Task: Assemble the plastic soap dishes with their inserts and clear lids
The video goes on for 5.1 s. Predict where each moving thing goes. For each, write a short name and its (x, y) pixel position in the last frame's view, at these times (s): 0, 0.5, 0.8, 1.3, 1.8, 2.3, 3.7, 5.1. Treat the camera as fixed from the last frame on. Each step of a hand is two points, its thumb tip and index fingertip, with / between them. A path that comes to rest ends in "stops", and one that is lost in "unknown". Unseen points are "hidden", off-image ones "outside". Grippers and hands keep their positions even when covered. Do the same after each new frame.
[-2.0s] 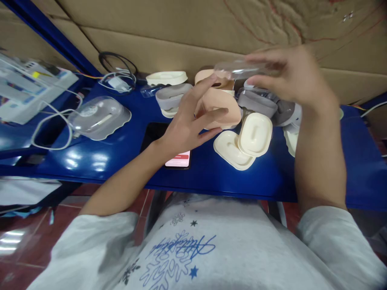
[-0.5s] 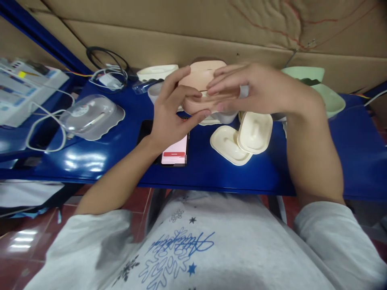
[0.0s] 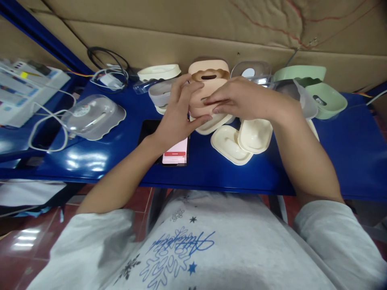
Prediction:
peach soap dish insert: (206, 101) (234, 61) (261, 75) (248, 77) (249, 78) (248, 78) (255, 76) (255, 76)
cream soap dish base: (213, 123) (214, 157) (219, 162) (216, 131) (175, 64) (165, 69) (167, 73) (167, 73)
gray soap dish insert: (97, 118) (97, 118) (97, 118) (97, 118) (97, 118) (97, 118) (262, 106) (246, 122)
clear plastic lid: (92, 114) (92, 114) (92, 114) (92, 114) hidden hidden (266, 82) hidden
left hand: (212, 117)/(203, 86) (227, 159)/(212, 146) (219, 182)/(223, 154) (203, 149)/(214, 140) (174, 84)/(169, 65) (165, 88)/(162, 57) (261, 118)/(263, 67) (234, 145)/(237, 138)

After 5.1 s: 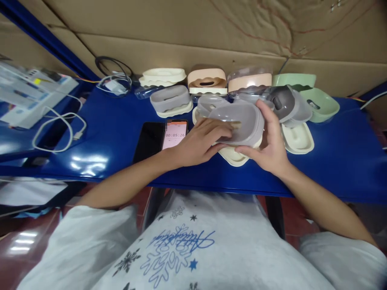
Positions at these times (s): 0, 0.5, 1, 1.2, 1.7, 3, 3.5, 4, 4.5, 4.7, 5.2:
gray soap dish insert: (236, 124) (171, 43) (170, 70) (169, 73) (164, 71) stops
cream soap dish base: (245, 145) (299, 75) (294, 72) (292, 73) stops
cream soap dish base: (233, 155) (233, 155) (233, 155) (233, 155) (229, 147) (218, 161) (221, 156) (216, 154) (218, 165) hidden hidden
cream soap dish base: (252, 137) (252, 137) (252, 137) (252, 137) (252, 137) (252, 154) (266, 152) stops
gray soap dish insert: (212, 104) (212, 104) (212, 104) (212, 104) (212, 104) (212, 104) (209, 109) (215, 96) (214, 142) (214, 148) (214, 142)
left hand: (227, 146)/(230, 140) (179, 76)/(173, 52) (170, 78)/(169, 60) (172, 89)/(168, 63) (214, 154)/(225, 149) (207, 175)/(212, 170) (213, 170)/(215, 163) (207, 166)/(207, 162) (207, 166)/(220, 158) (204, 160)/(215, 162) (206, 156)/(213, 157)
right hand: (234, 152)/(258, 102) (308, 69)/(319, 50) (293, 78)/(302, 57) (299, 71)/(307, 54) (299, 88)/(294, 85) (255, 171)/(252, 163) (224, 131)/(219, 113) (233, 100)/(234, 103) (235, 169)/(225, 165) (228, 172)/(227, 171) (231, 163)/(222, 160)

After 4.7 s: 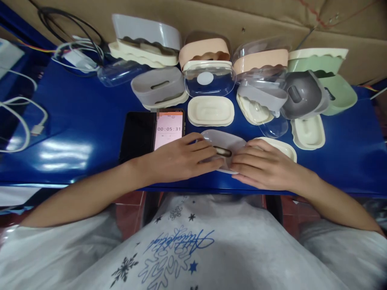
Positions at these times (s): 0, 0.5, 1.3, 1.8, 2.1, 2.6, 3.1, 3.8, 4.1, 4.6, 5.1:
gray soap dish insert: (223, 150) (221, 140) (221, 142) (220, 140) (220, 140) (227, 154) (226, 156) (226, 156) (226, 156) (229, 152) (226, 149)
clear lid with sticker: (209, 80) (209, 80) (209, 80) (209, 80) (209, 80) (209, 80) (210, 79) (228, 154) (230, 152) (229, 148) (225, 145)
left hand: (207, 159)/(219, 161) (208, 154)/(217, 155) (210, 157)/(217, 155) (212, 156)/(213, 154) (212, 158)/(216, 154) (215, 173)/(218, 161) (196, 95)/(191, 52) (202, 154)/(207, 161) (215, 182)/(226, 161) (212, 164)/(235, 148) (212, 158)/(235, 143)
right hand: (236, 173)/(233, 172) (238, 162)/(227, 159) (234, 160)/(229, 157) (233, 158)/(228, 156) (232, 162)/(227, 155) (258, 134)/(258, 134) (249, 143)/(249, 143) (243, 179)/(229, 141) (248, 174)/(234, 141) (243, 168)/(228, 139) (233, 165)/(226, 130)

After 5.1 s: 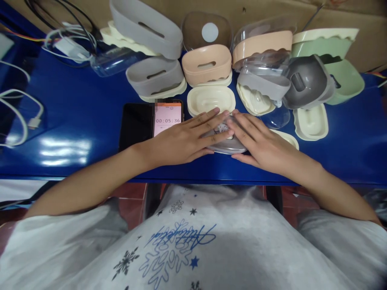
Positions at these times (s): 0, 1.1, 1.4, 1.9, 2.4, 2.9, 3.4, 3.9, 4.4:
cream soap dish base: (281, 141) (281, 141) (278, 149) (246, 135) (247, 136) (239, 140) (241, 153) (239, 151) (237, 149)
gray soap dish insert: (226, 139) (375, 122) outside stops
clear lid with sticker: (226, 134) (381, 118) outside stops
peach soap dish insert: (207, 65) (207, 65) (207, 65) (207, 65) (211, 63) (210, 59) (239, 134) (238, 140) (238, 140)
cream soap dish base: (211, 101) (211, 102) (209, 111) (208, 108) stops
left hand: (212, 150)/(236, 134) (202, 128)/(209, 116) (198, 127)/(202, 125) (203, 128)/(205, 123) (202, 82)/(207, 68) (205, 82)/(203, 76) (226, 147)/(231, 142) (228, 159)/(237, 151) (196, 54)/(201, 33)
right hand: (233, 156)/(226, 120) (353, 128)/outside (279, 175)/(268, 158) (243, 155)/(236, 149) (265, 129)/(258, 129) (248, 142)/(241, 139) (256, 153)/(250, 134) (254, 160)/(245, 147) (266, 124)/(258, 115)

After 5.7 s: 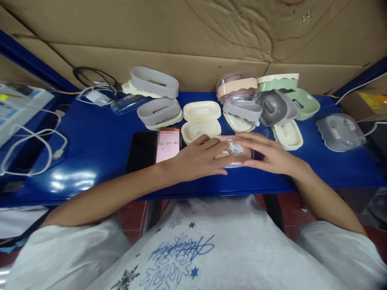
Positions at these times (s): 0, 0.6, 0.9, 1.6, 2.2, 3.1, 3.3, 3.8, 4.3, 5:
peach soap dish insert: (230, 153) (229, 152) (228, 151) (229, 151) (229, 151) (233, 152) (235, 148) (240, 134) stops
clear lid with sticker: (232, 150) (230, 148) (229, 148) (230, 148) (230, 148) (234, 150) (238, 145) hidden hidden (243, 131)
gray soap dish insert: (242, 110) (242, 110) (242, 110) (242, 110) (242, 110) (244, 114) (242, 117) (226, 136) (232, 119) (225, 158)
cream soap dish base: (201, 130) (201, 130) (201, 130) (201, 130) (201, 130) (202, 130) (201, 130) (197, 138) (208, 154) (221, 170)
left hand: (224, 168)/(237, 155) (212, 159)/(224, 144) (213, 161)/(224, 145) (171, 113)/(171, 100) (201, 150)/(203, 140) (213, 159)/(221, 147) (217, 156)/(225, 140) (204, 155)/(204, 150) (209, 174)/(208, 172) (213, 178)/(228, 182)
right hand: (244, 164)/(233, 141) (238, 166)/(229, 139) (236, 170)/(228, 138) (248, 152)/(239, 132) (264, 128)/(261, 117) (254, 128)/(255, 115) (255, 134)/(257, 119) (231, 163)/(235, 156) (236, 144)/(239, 134) (247, 177)/(240, 171)

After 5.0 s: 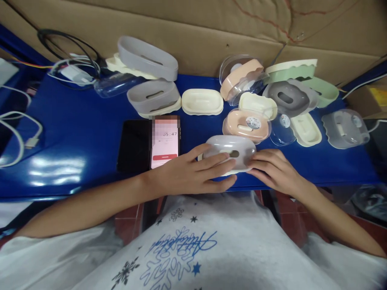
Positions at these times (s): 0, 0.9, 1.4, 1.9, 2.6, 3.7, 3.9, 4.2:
peach soap dish insert: (246, 127) (246, 127) (246, 127) (246, 127) (246, 127) (241, 130) (231, 130) (138, 137)
clear lid with sticker: (249, 124) (249, 124) (249, 124) (249, 124) (249, 124) (243, 126) (234, 127) (137, 131)
gray soap dish insert: (230, 154) (224, 157) (226, 158) (226, 161) (226, 161) (85, 155) (64, 154) (45, 134)
clear lid with sticker: (282, 129) (281, 129) (296, 139) (228, 157) (227, 158) (76, 153) (51, 152) (31, 131)
left hand: (216, 175)/(231, 179) (214, 174)/(225, 176) (209, 171)/(227, 149) (214, 176)/(230, 143) (215, 175)/(224, 148) unknown
right hand: (250, 173)/(245, 168) (273, 145)/(287, 128) (275, 163)/(294, 142) (237, 178)/(231, 160) (234, 179)/(225, 163) (249, 146)/(247, 124) (247, 147)/(240, 128) (172, 142)/(143, 128)

